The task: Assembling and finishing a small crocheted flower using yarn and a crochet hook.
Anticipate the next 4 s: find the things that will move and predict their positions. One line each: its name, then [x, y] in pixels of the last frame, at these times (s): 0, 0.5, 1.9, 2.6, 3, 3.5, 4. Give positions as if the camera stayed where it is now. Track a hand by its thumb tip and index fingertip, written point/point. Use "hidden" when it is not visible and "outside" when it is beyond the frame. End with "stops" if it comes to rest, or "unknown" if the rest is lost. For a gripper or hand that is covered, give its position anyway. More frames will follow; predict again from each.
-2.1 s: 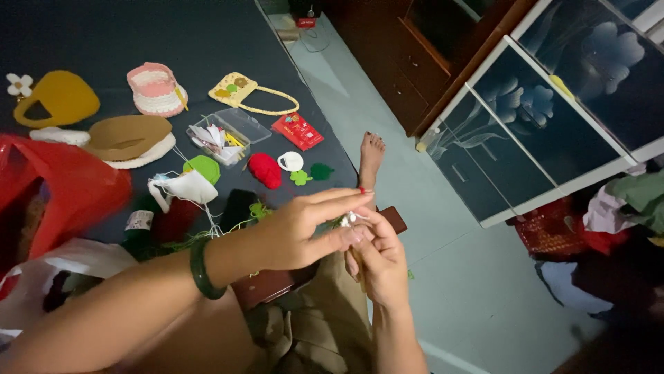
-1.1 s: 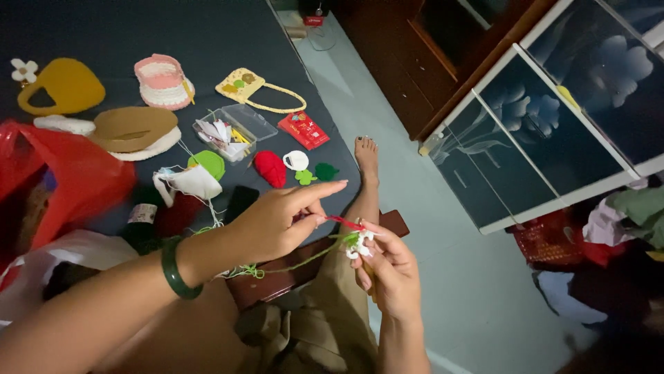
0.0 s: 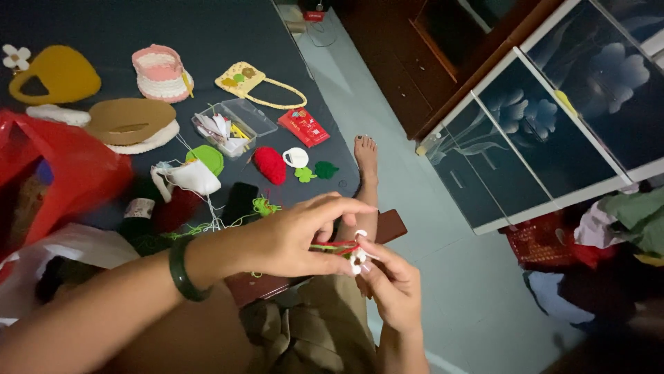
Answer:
small white crocheted flower with green center: [357, 256] [362, 255] [365, 226] [371, 233] [371, 240] [365, 251] [398, 274]
left hand: [350, 270]/[371, 214] [356, 255]/[358, 245] [370, 244]/[364, 222] [361, 226]/[359, 230] [357, 233]/[355, 238] [365, 243]/[359, 249] [348, 239]/[351, 242]
right hand: [364, 265]/[360, 242] [370, 267]/[368, 244] [369, 251]/[391, 225] [377, 255]/[398, 238] [384, 260]/[387, 239] [385, 264]/[375, 245] [400, 268]/[398, 248]

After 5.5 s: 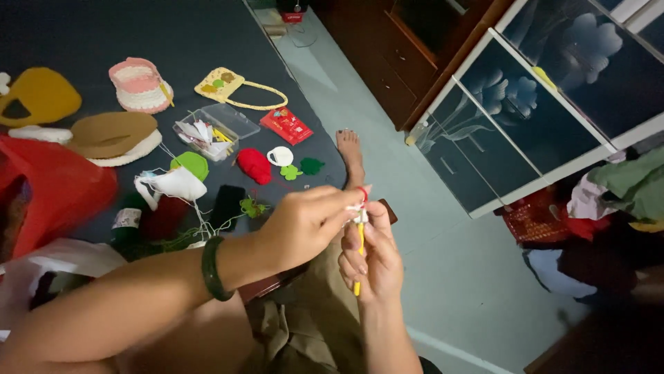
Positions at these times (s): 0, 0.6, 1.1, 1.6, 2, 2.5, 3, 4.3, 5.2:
small white crocheted flower with green center: [358, 213] [352, 206] [348, 215] [340, 219] [344, 219] [337, 222] [348, 227] [347, 215] [345, 232]
yellow-handled crochet hook: [359, 249] [363, 222] [367, 231] [365, 234] [365, 235] [364, 239] [370, 250] [365, 228] hidden
left hand: [348, 210]/[369, 194] [345, 206]/[360, 177] [341, 210]/[361, 191] [339, 217]/[361, 209] [336, 218]/[360, 212] [330, 216]/[352, 215] [337, 221]/[357, 210] [339, 213]/[355, 194] [340, 232]/[347, 225]
right hand: [367, 229]/[367, 207] [365, 227]/[393, 202] [367, 234]/[394, 205] [367, 238]/[384, 207] [367, 239]/[384, 208] [362, 243]/[378, 210] [373, 237]/[369, 216] [363, 231]/[381, 211] [366, 239]/[355, 213]

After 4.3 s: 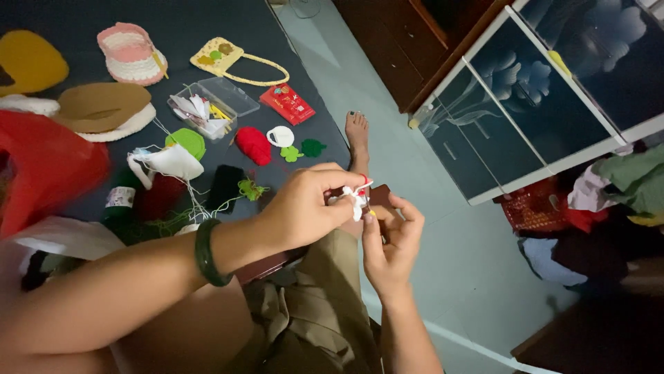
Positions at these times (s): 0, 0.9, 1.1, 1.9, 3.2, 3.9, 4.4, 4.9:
small white crocheted flower with green center: [355, 202] [352, 219] [351, 223] [350, 224] [343, 197] [345, 212] [348, 203] [351, 194]
left hand: [347, 199]/[364, 180] [347, 219]/[354, 212] [357, 214]/[351, 220] [352, 218]/[365, 202] [338, 195]/[355, 180] [338, 208]/[355, 204] [346, 197]/[346, 195] [346, 193]/[353, 185]
right hand: [370, 218]/[391, 198] [373, 226]/[363, 199] [375, 231]/[365, 208] [377, 228]/[365, 210] [362, 214]/[379, 189] [373, 223]/[371, 193] [369, 213]/[361, 199] [372, 201]/[368, 179]

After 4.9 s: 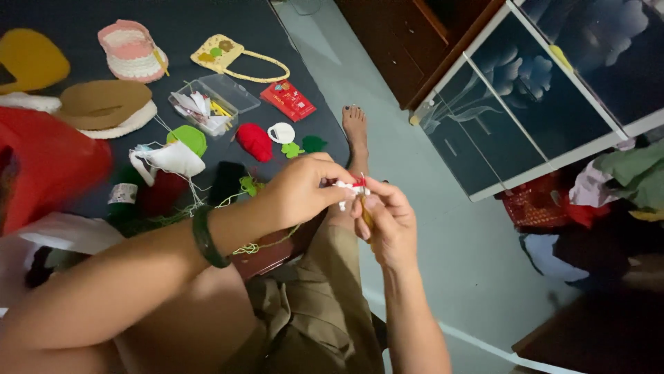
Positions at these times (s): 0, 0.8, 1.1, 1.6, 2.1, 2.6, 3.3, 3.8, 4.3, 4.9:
small white crocheted flower with green center: [351, 193] [343, 227] [342, 221] [367, 186] [359, 199] [357, 211] [354, 226] [343, 225] [341, 230] [330, 228]
small ball of bright red yarn: [254, 141] [254, 141] [254, 141] [254, 141] [254, 141] [254, 141] [254, 141] [254, 141] [254, 141] [256, 175]
left hand: [346, 192]/[352, 184] [343, 217]/[336, 220] [345, 214]/[335, 212] [356, 190]/[344, 196] [346, 197]/[350, 195] [345, 203]/[341, 200] [343, 219]/[339, 220] [333, 219]/[328, 226] [318, 237]/[320, 228] [340, 217]/[344, 213]
right hand: [372, 200]/[368, 178] [386, 229]/[359, 217] [383, 224]/[364, 221] [376, 210]/[366, 202] [376, 213]/[367, 198] [389, 221]/[364, 204] [385, 229]/[366, 206] [377, 225]/[358, 200] [375, 233]/[353, 217] [370, 229]/[346, 211]

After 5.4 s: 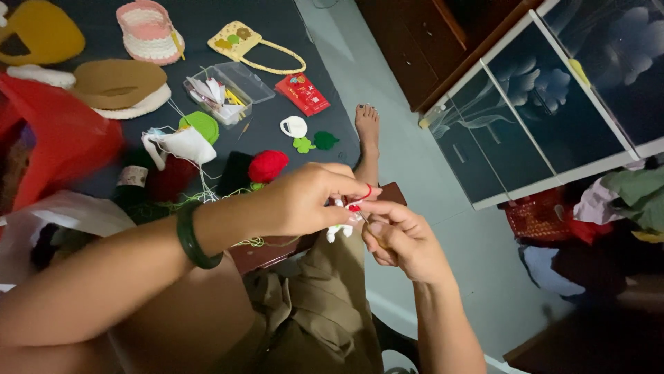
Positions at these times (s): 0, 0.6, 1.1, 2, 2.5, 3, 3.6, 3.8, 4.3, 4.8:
small white crocheted flower with green center: [343, 220] [350, 211] [352, 205] [362, 197] [363, 196] [362, 196] [366, 194] [367, 195] [371, 198] [372, 202]
yellow-handled crochet hook: [379, 239] [385, 238] [377, 234] [374, 228] [381, 209] [385, 211] [390, 211] stops
left hand: [351, 218]/[373, 199] [348, 220]/[376, 179] [350, 200]/[374, 197] [353, 181]/[379, 164] [361, 198]/[383, 165] [360, 195]/[381, 164] [362, 197]/[381, 161] [366, 197]/[379, 159] [371, 193]/[375, 147] [369, 206]/[377, 132]
right hand: [377, 228]/[359, 204] [383, 225]/[368, 197] [370, 212]/[365, 189] [376, 207]/[375, 182] [385, 212]/[386, 186] [387, 217]/[392, 188] [393, 217]/[392, 185] [396, 217]/[387, 192] [397, 217]/[389, 188] [398, 219]/[390, 185]

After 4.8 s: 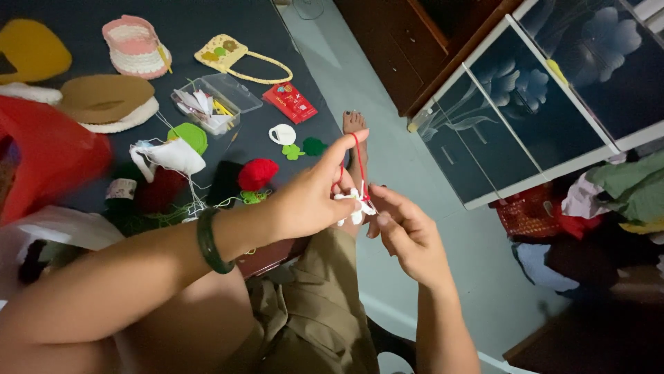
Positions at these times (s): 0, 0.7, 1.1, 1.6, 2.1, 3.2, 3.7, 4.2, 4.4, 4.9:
yellow-handled crochet hook: [378, 213] [383, 207] [379, 215] [378, 211] [375, 205] [390, 215] [396, 208] [393, 198] stops
left hand: [353, 208]/[358, 137] [356, 206]/[366, 152] [356, 201]/[372, 156] [355, 194]/[374, 153] [355, 190]/[372, 148] [353, 208]/[368, 162] [357, 211]/[370, 166] [354, 212]/[374, 164] [352, 212]/[373, 160] [354, 206]/[374, 159]
right hand: [382, 220]/[372, 188] [391, 216]/[384, 190] [387, 224]/[382, 192] [385, 218]/[371, 193] [377, 213]/[368, 185] [369, 196]/[361, 182] [398, 173]/[386, 181] [388, 163]/[381, 175] [387, 159]/[380, 170] [421, 158]/[393, 151]

